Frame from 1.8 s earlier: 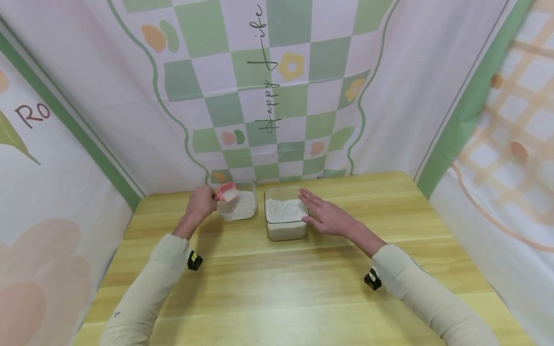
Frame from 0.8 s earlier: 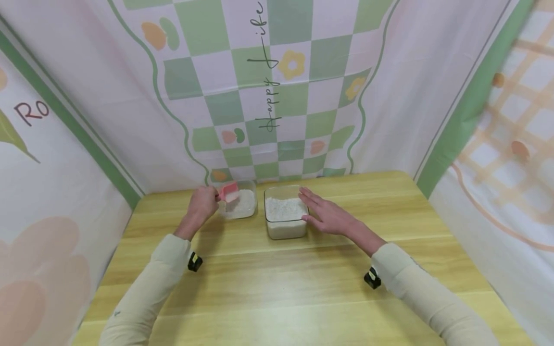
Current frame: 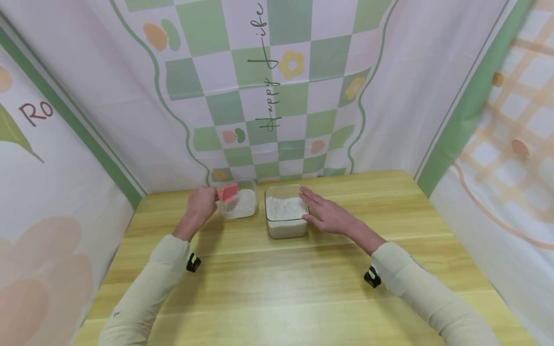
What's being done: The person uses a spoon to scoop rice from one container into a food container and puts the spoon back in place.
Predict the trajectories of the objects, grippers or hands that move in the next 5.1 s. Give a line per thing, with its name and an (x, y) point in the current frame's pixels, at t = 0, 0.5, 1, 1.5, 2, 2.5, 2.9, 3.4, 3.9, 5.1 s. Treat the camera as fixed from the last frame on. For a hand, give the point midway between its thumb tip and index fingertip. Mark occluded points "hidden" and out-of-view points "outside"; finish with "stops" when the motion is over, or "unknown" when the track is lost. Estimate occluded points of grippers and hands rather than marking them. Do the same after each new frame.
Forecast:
pink plastic scoop: (228, 192) (231, 191) (241, 186) (260, 185) (271, 187) (280, 194) (287, 199) (288, 203) (285, 206) (285, 208)
left hand: (228, 200) (230, 199) (242, 193) (255, 193) (268, 193) (278, 196) (294, 199) (297, 201) (291, 203) (277, 209)

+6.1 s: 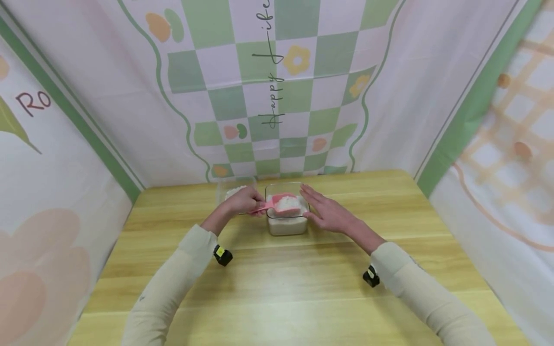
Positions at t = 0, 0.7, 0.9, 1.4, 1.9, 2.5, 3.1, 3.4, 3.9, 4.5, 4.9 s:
pink plastic scoop: (282, 203) (276, 201) (272, 200) (262, 199) (251, 198) (239, 195) (233, 196) (234, 196) (235, 196) (231, 197) (228, 198)
left hand: (277, 207) (269, 205) (266, 206) (255, 204) (245, 204) (234, 201) (229, 203) (231, 201) (231, 200) (228, 199) (224, 200)

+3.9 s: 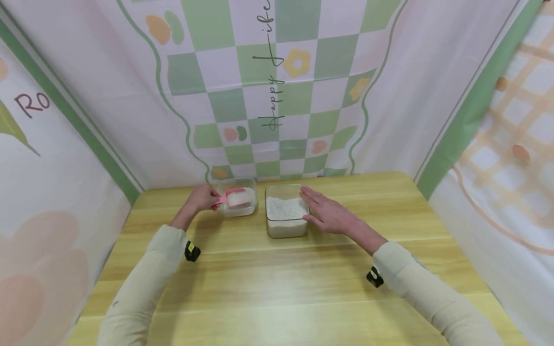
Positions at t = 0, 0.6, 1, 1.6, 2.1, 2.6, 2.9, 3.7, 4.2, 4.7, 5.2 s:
pink plastic scoop: (235, 198) (230, 199) (228, 199) (224, 199) (227, 197) (246, 189) (264, 191) (287, 199) (288, 205) stops
left hand: (231, 201) (227, 201) (224, 201) (218, 202) (223, 202) (241, 196) (255, 196) (288, 197) (294, 204) (290, 205) (279, 203)

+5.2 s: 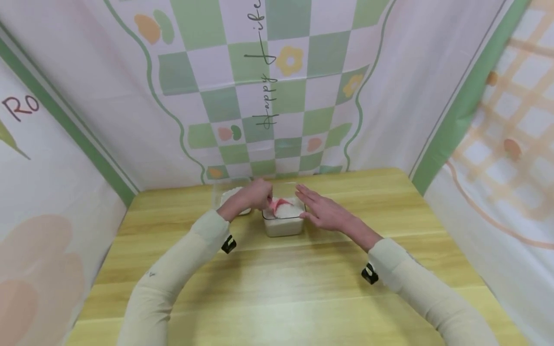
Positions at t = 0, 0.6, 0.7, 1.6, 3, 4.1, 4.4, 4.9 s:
pink plastic scoop: (280, 206) (281, 205) (280, 205) (272, 201) (240, 199) (216, 201) stops
left hand: (275, 202) (277, 204) (276, 206) (266, 206) (236, 207) (213, 209) stops

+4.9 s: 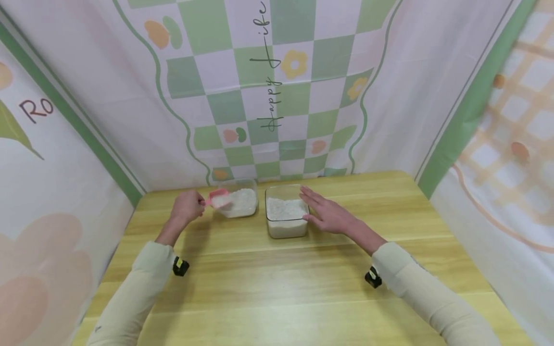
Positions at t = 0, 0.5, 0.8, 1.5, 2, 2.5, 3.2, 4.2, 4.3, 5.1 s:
pink plastic scoop: (218, 199) (219, 196) (218, 194) (220, 188) (228, 188) (247, 186) (271, 193) (286, 205) (285, 207) (280, 208)
left hand: (215, 207) (216, 203) (216, 204) (216, 201) (227, 195) (242, 192) (264, 196) (294, 205) (295, 205) (284, 205)

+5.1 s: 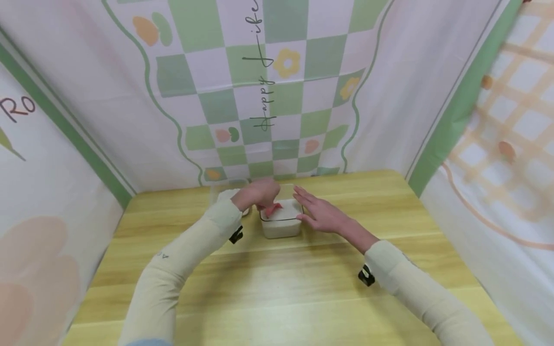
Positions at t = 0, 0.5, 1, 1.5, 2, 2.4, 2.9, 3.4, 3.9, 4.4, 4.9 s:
pink plastic scoop: (274, 209) (274, 209) (275, 209) (276, 209) (275, 208) (273, 205) (266, 199) (252, 196) (237, 194) (216, 194) (206, 195)
left hand: (278, 205) (272, 206) (272, 210) (271, 212) (270, 212) (267, 211) (259, 208) (247, 205) (231, 204) (211, 203) (203, 203)

